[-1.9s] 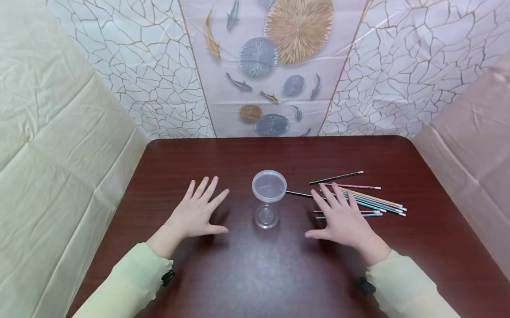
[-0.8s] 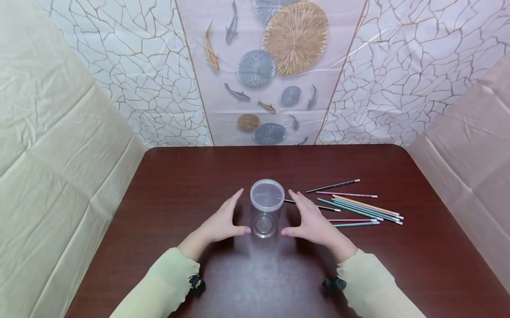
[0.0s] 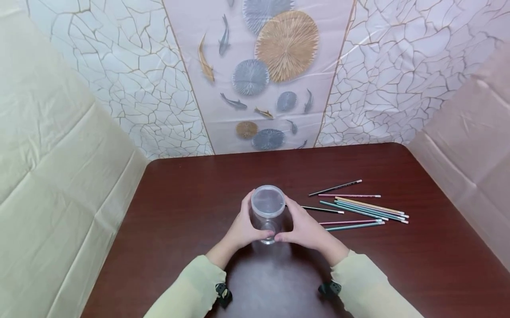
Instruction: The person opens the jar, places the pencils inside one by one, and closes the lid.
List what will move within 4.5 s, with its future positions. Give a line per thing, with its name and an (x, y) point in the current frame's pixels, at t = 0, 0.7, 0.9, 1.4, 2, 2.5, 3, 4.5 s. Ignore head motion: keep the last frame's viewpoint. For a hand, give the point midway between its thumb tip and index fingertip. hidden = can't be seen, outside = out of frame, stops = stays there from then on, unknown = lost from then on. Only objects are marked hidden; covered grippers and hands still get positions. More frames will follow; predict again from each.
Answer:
right hand: (280, 213) (281, 204) (277, 200) (269, 199) (267, 199) (267, 200) (277, 196) (270, 198)

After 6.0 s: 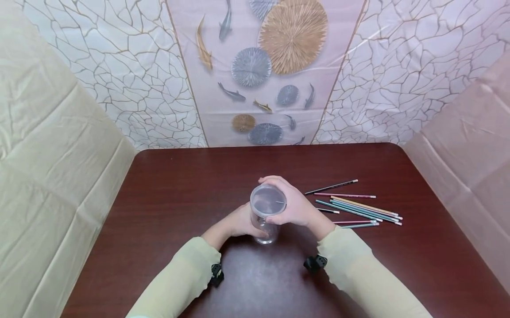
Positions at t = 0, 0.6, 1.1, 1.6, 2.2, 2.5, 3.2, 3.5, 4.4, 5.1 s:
right hand: (268, 202) (278, 199) (276, 203) (273, 203) (271, 203) (273, 203) (273, 202) (270, 203) (280, 191) (272, 202)

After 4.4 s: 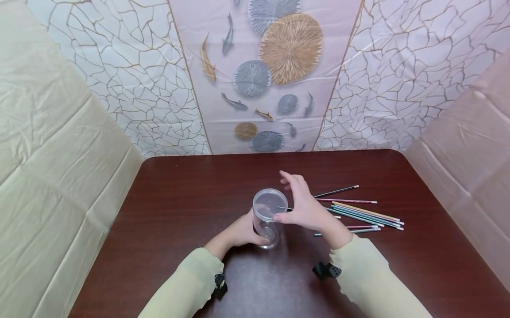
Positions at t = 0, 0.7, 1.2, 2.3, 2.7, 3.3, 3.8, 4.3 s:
round clear plastic jar lid: (270, 204) (269, 204) (271, 204) (271, 204) (272, 204) (272, 205) (281, 199) (305, 210)
right hand: (280, 194) (272, 205) (274, 201) (274, 204) (276, 205) (276, 204) (284, 200) (308, 210)

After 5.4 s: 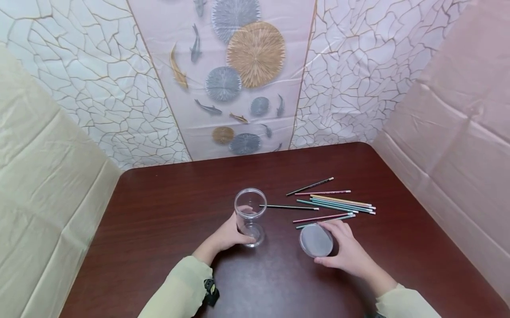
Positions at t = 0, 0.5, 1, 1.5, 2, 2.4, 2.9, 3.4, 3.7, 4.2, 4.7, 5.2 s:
round clear plastic jar lid: (316, 240) (322, 246) (323, 253) (321, 258) stops
teal pencil with eraser: (326, 222) (326, 222) (326, 222) (326, 222) (326, 222) (326, 222) (326, 222) (326, 222) (326, 222) (327, 222) (326, 224) (318, 213)
right hand: (320, 240) (328, 246) (328, 252) (325, 257) (328, 251) (333, 233) (325, 223) (318, 225) (316, 225) (317, 225) (316, 223) (314, 208)

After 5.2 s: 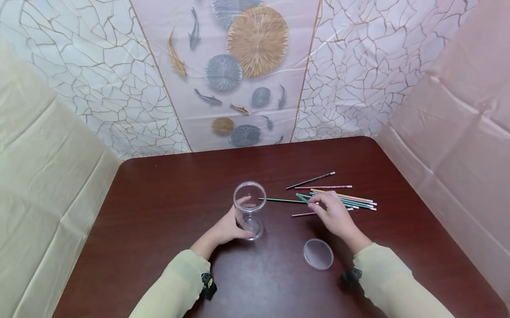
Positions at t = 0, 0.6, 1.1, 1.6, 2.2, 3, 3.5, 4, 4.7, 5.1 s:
teal pencil with eraser: (318, 208) (304, 191) (301, 168) (290, 166) (273, 182) (263, 200) (257, 209) (248, 210) stops
right hand: (314, 204) (305, 181) (313, 152) (305, 150) (283, 167) (272, 184) (269, 188) (278, 185) (296, 190) (307, 195)

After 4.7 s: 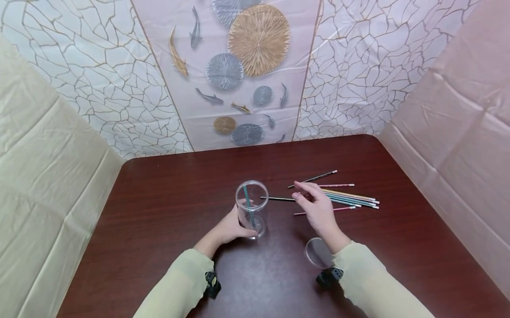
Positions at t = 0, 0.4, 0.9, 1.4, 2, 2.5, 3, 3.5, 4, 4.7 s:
pink-red pencil with eraser: (324, 211) (324, 211) (324, 211) (324, 211) (326, 212) (326, 216) (325, 215) (315, 202) (307, 196) (300, 180)
right hand: (298, 189) (309, 194) (319, 205) (317, 210) (313, 214) (312, 214) (312, 212) (309, 196) (308, 177) (319, 157)

